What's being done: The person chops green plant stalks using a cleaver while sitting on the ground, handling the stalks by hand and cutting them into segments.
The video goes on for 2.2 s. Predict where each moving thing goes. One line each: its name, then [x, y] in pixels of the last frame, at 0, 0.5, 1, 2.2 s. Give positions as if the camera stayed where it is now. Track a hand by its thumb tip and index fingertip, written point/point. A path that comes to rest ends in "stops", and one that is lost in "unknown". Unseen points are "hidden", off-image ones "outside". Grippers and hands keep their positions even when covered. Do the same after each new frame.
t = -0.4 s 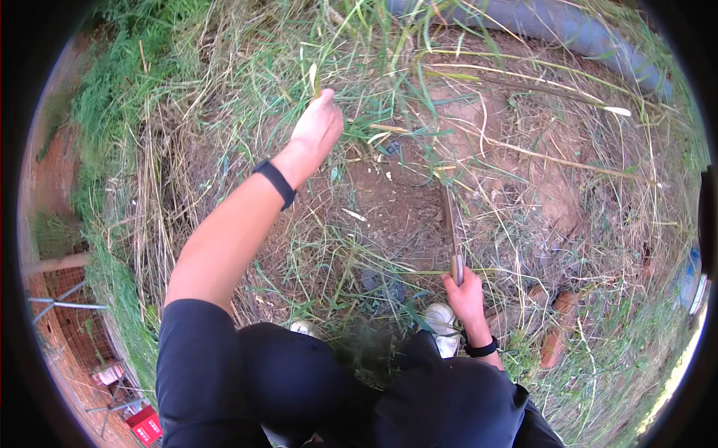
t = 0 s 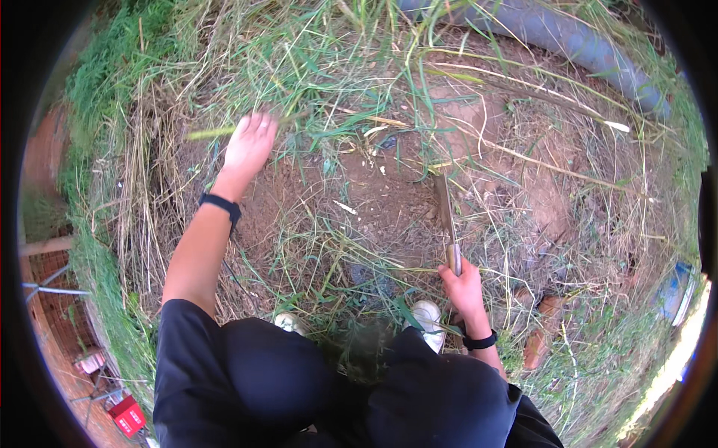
cleaver with wooden handle: [448, 218] [444, 215] outside [366, 163]
leafy yellow-green plant stalk: [247, 128] [253, 140] [256, 143] [322, 115]
left hand: [269, 130]/[272, 119] [271, 151]/[280, 128] [277, 139]/[267, 141] [316, 151]/[306, 110]
right hand: [441, 269]/[447, 275] [441, 258]/[448, 273] outside/[519, 15] [358, 193]/[365, 197]

